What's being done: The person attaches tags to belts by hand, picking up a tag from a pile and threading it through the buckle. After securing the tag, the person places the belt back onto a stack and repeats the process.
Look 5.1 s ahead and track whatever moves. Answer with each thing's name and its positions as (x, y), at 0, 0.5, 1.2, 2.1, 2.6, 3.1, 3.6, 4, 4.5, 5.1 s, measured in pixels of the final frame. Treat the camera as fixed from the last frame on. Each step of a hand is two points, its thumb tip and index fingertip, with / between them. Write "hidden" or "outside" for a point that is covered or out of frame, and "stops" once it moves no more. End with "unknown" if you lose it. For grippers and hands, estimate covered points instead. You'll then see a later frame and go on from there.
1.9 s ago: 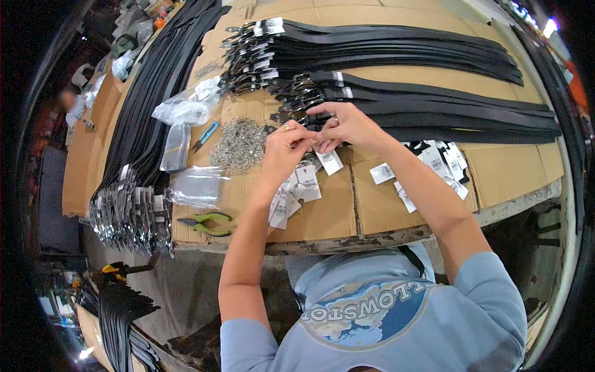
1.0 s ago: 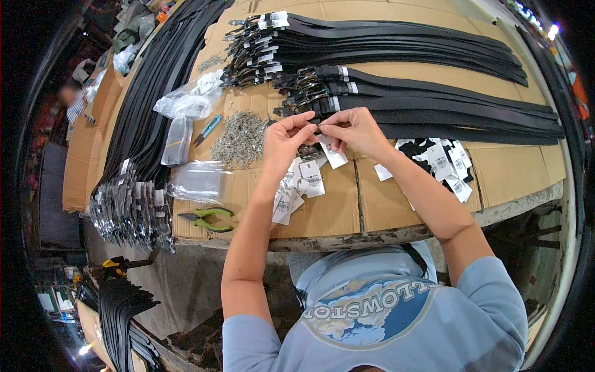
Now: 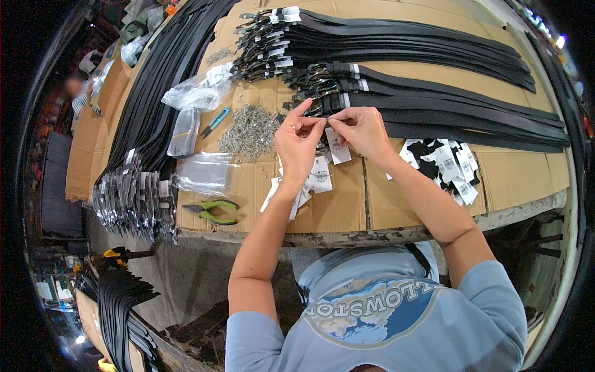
white barcode tag: (338, 147) (338, 148) (338, 149) (343, 149) hidden hidden hidden hidden (342, 132) (346, 125)
left hand: (322, 123)/(310, 102) (322, 121)/(313, 104) (323, 123)/(316, 110) (319, 121)/(311, 112) (316, 128)/(314, 111) (320, 124)/(315, 124) stops
right hand: (333, 121)/(332, 123) (332, 123)/(329, 122) (330, 122)/(327, 123) (327, 123)/(326, 123) (325, 126)/(325, 122) (329, 124)/(330, 123) (330, 128)/(329, 125) (333, 127)/(327, 119) (343, 138)/(341, 121) (346, 121)/(349, 121)

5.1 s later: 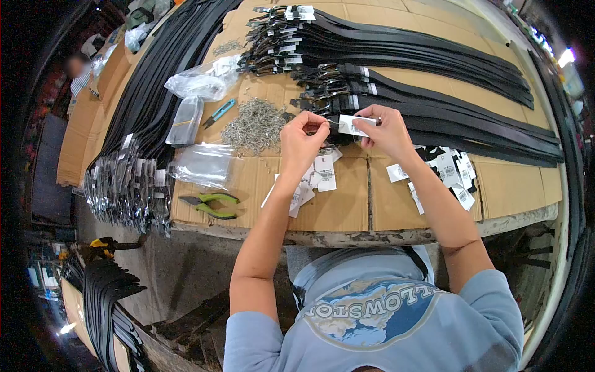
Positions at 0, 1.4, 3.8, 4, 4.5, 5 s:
white barcode tag: (355, 126) (343, 127) outside outside (319, 3) (351, 4)
black belt with buckle: (444, 137) (441, 135) outside (398, 4) (402, 26) (433, 42)
left hand: (327, 124)/(325, 125) (327, 142)/(325, 128) outside outside (299, 13)/(299, 3) (340, 95)/(347, 72)
right hand: (355, 122)/(357, 123) (346, 124)/(344, 118) unknown

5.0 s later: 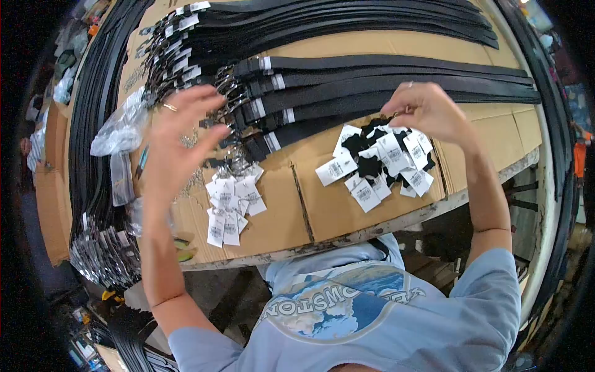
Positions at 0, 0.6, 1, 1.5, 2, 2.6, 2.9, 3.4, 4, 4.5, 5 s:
white barcode tag: (336, 169) (339, 166) (344, 162) (345, 163) (350, 167) (343, 164) (332, 172) (331, 177) (348, 179) (350, 195) (343, 183)
black plastic hanger tab: (368, 166) (367, 176) (368, 173) (369, 178) (370, 180) (371, 176) (369, 178) (366, 174) hidden hidden hidden
left hand: (221, 130)/(219, 99) (332, 200)/(333, 182) (349, 198)/(345, 180) (363, 203)/(348, 185) (343, 179)/(355, 157) (353, 176)/(355, 162) (347, 173)/(350, 159) (343, 175)/(347, 163) (350, 174)/(344, 165) (332, 191)/(338, 178) (256, 152)/(252, 142)
right hand: (395, 125)/(389, 112) (367, 190)/(360, 169) (371, 183)/(369, 160) (375, 186)/(373, 168) (375, 183)/(375, 173) (373, 175)/(367, 161) (372, 177)/(365, 164) (367, 177)/(360, 159) (364, 167)/(347, 157) (351, 180)/(339, 178) (330, 179)/(324, 168)

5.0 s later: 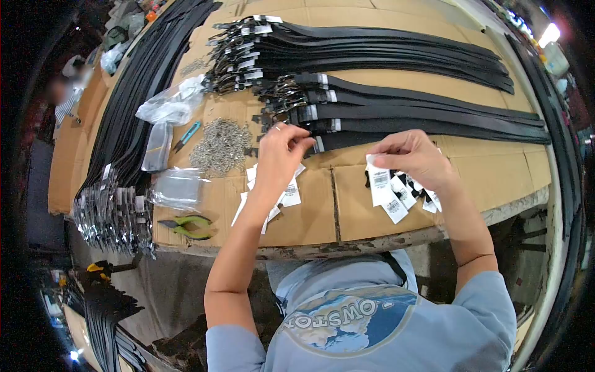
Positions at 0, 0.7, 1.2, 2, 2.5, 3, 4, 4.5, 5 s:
white barcode tag: (379, 180) (362, 116) (348, 106) (358, 89) (351, 91) (348, 111) (330, 133) (322, 132) (318, 133)
black belt with buckle: (432, 126) (417, 119) (413, 118) (422, 114) (420, 113) (415, 117) (428, 119) stops
left hand: (308, 143)/(305, 135) (292, 130)/(287, 111) (293, 129)/(294, 105) (329, 130)/(319, 99) (332, 129)/(321, 99) (325, 124)/(311, 113) (293, 136)/(291, 131) stops
right hand: (375, 162)/(369, 157) (349, 94)/(344, 89) (334, 85)/(330, 78) (341, 63)/(336, 60) (333, 69)/(329, 65) (334, 90)/(330, 87) (320, 126)/(317, 121) (313, 125)/(310, 119) (312, 123)/(306, 121)

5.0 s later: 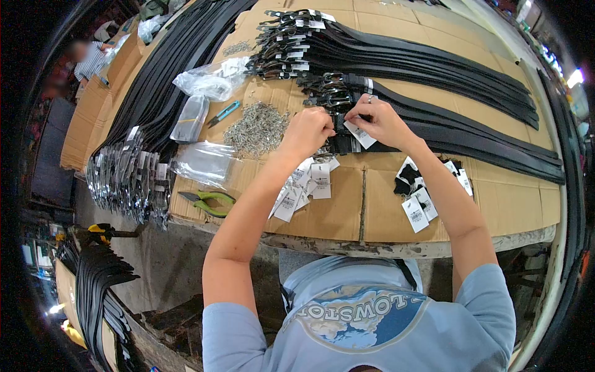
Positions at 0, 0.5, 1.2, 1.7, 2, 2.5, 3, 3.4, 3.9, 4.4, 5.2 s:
left hand: (331, 133)/(329, 127) (329, 132)/(328, 129) (321, 125)/(315, 123) (334, 112)/(330, 111) (338, 116)/(338, 111) (339, 118)/(343, 114) (339, 121)/(338, 118) (341, 113)/(341, 109) (335, 117)/(337, 113) (335, 121)/(338, 114) (339, 118)/(341, 111)
right hand: (356, 123)/(350, 120) (355, 121)/(351, 118) (347, 120)/(346, 118) (345, 114)/(342, 109) (343, 114)/(345, 104) (350, 118)/(347, 103) (350, 123)/(345, 118) (351, 120)/(348, 118) (346, 118)/(343, 117) (345, 118)/(343, 116) (349, 122)/(343, 117)

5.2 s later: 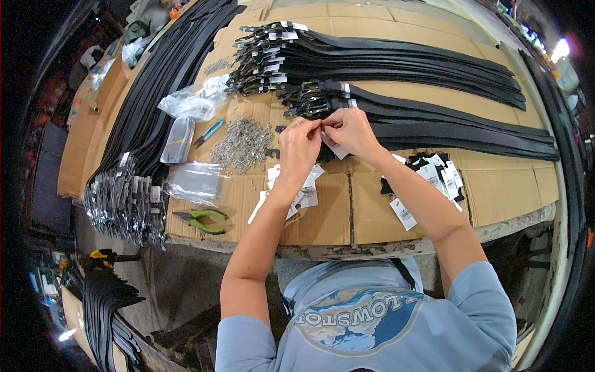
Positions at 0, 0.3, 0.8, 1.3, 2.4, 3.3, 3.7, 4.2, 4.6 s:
left hand: (318, 126)/(319, 119) (318, 127)/(317, 122) (316, 127)/(318, 122) (317, 127)/(318, 122) (321, 126)/(317, 123) (313, 129)/(313, 125) (312, 130)/(312, 126) stops

